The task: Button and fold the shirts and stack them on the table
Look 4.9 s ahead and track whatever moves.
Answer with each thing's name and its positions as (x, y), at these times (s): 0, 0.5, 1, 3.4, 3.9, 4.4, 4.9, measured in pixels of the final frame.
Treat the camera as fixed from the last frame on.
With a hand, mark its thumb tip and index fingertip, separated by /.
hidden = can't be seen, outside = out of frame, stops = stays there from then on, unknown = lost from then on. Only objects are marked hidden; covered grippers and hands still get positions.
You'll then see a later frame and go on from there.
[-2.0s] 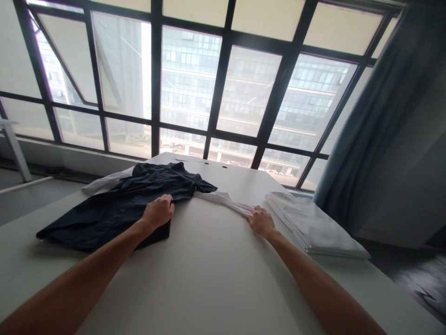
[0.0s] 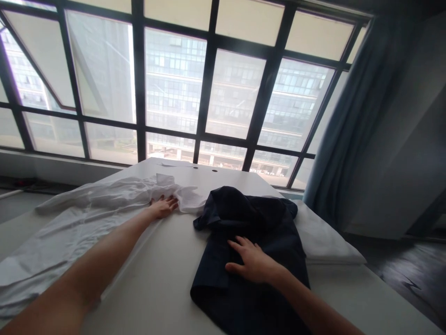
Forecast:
navy short-sleeved shirt: (249, 253) (236, 247) (224, 280) (195, 333) (198, 303) (192, 299) (190, 314)
unfolded white long-sleeved shirt: (94, 221) (112, 204) (95, 211) stops
left hand: (178, 206)/(178, 200) (186, 190)/(178, 193) (183, 247)/(186, 234) (152, 243)/(163, 239) (153, 211)/(153, 212) unknown
right hand: (227, 264)/(228, 239) (211, 320)/(201, 271) (241, 259)/(236, 246) (265, 239)/(263, 240) (276, 231)/(273, 227) (268, 230)/(268, 223) (250, 234)/(253, 244)

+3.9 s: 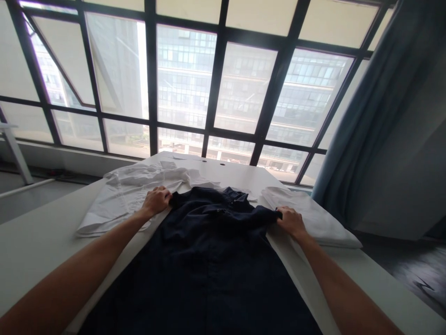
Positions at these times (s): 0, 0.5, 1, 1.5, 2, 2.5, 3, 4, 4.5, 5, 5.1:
navy short-sleeved shirt: (209, 261) (204, 261) (204, 263) (208, 259) (209, 232) (207, 249) stops
right hand: (277, 216)/(275, 212) (270, 215)/(270, 209) (254, 216)/(256, 225) (237, 215)/(238, 211) (237, 181)/(239, 176) (259, 213)/(260, 215) (245, 214)/(246, 217) (213, 218)/(213, 216) stops

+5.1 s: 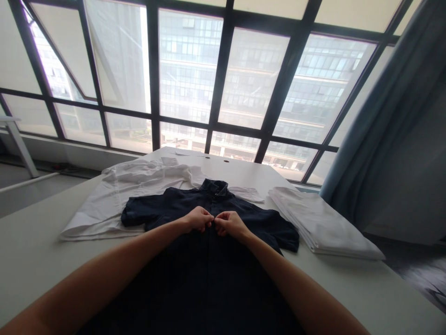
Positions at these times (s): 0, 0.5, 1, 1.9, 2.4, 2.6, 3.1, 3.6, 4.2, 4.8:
navy short-sleeved shirt: (208, 259) (209, 258) (208, 250) (210, 247) (210, 247) (209, 248) (210, 248) (210, 248) (211, 240) (211, 242)
left hand: (218, 219)/(211, 224) (212, 220)/(211, 223) (209, 209)/(211, 208) (214, 207)/(211, 211) (216, 206)/(211, 209) (215, 206)/(212, 209) (219, 204)/(213, 209) (211, 205)/(211, 205) (215, 184)/(208, 189) (206, 182)/(204, 182)
right hand: (214, 222)/(215, 223) (217, 221)/(217, 225) (210, 209)/(215, 213) (217, 209)/(217, 209) (218, 207)/(217, 207) (218, 207)/(217, 207) (214, 207)/(216, 208) (219, 205)/(218, 206) (228, 190)/(229, 183) (233, 186)/(232, 189)

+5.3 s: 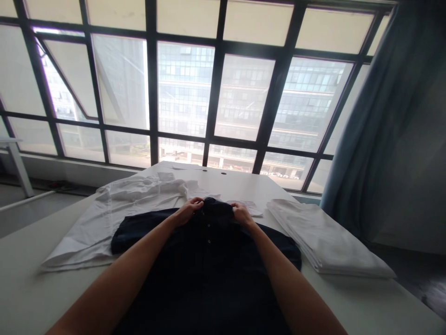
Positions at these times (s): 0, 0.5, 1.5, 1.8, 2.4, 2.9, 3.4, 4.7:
left hand: (205, 203)/(204, 203) (202, 196)/(202, 204) (199, 203)/(197, 200) (202, 208)/(199, 197) (199, 212)/(211, 209) (199, 209)/(199, 206) (200, 211)/(202, 211) (205, 210)/(211, 201)
right hand: (231, 209)/(227, 207) (219, 204)/(218, 211) (224, 205)/(229, 209) (227, 202)/(231, 205) (205, 215)/(208, 218) (212, 220)/(212, 219) (209, 224)/(214, 218) (225, 212)/(222, 207)

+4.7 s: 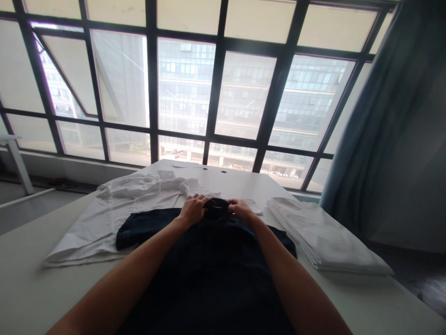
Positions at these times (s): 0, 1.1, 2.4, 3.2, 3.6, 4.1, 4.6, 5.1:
navy short-sleeved shirt: (206, 267) (207, 267) (207, 267) (207, 266) (206, 264) (211, 252) (207, 257) (207, 252)
left hand: (206, 208)/(212, 199) (206, 202)/(205, 203) (205, 200)/(208, 200) (193, 206)/(192, 204) (178, 199)/(179, 199) (184, 186)/(181, 187) (188, 194)/(189, 192) (204, 196)/(205, 196)
right hand: (226, 209)/(223, 205) (226, 208)/(224, 206) (220, 213)/(221, 205) (236, 214)/(236, 212) (248, 211)/(248, 208) (256, 199)/(258, 198) (222, 200)/(223, 200) (214, 200)/(214, 202)

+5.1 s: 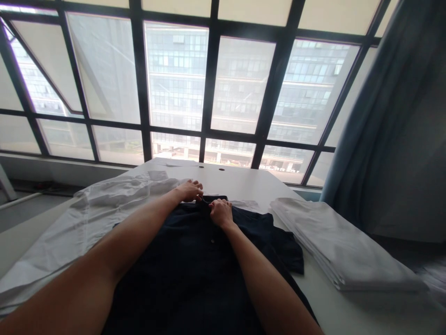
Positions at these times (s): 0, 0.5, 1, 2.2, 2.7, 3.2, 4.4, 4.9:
navy short-sleeved shirt: (203, 268) (204, 268) (204, 268) (205, 269) (203, 272) (205, 285) (201, 328) (201, 315)
left hand: (200, 201)/(200, 200) (201, 199)/(206, 199) (205, 197)/(209, 198) (199, 196)/(198, 197) (195, 201)/(193, 198) (136, 224)/(131, 222) (200, 257)/(199, 250) (192, 240)/(193, 227)
right hand: (211, 205)/(211, 207) (215, 203)/(213, 205) (215, 205)/(214, 207) (210, 206)/(212, 208) (223, 201)/(223, 196) (270, 225)/(278, 228) (226, 267)/(226, 249) (226, 262)/(225, 251)

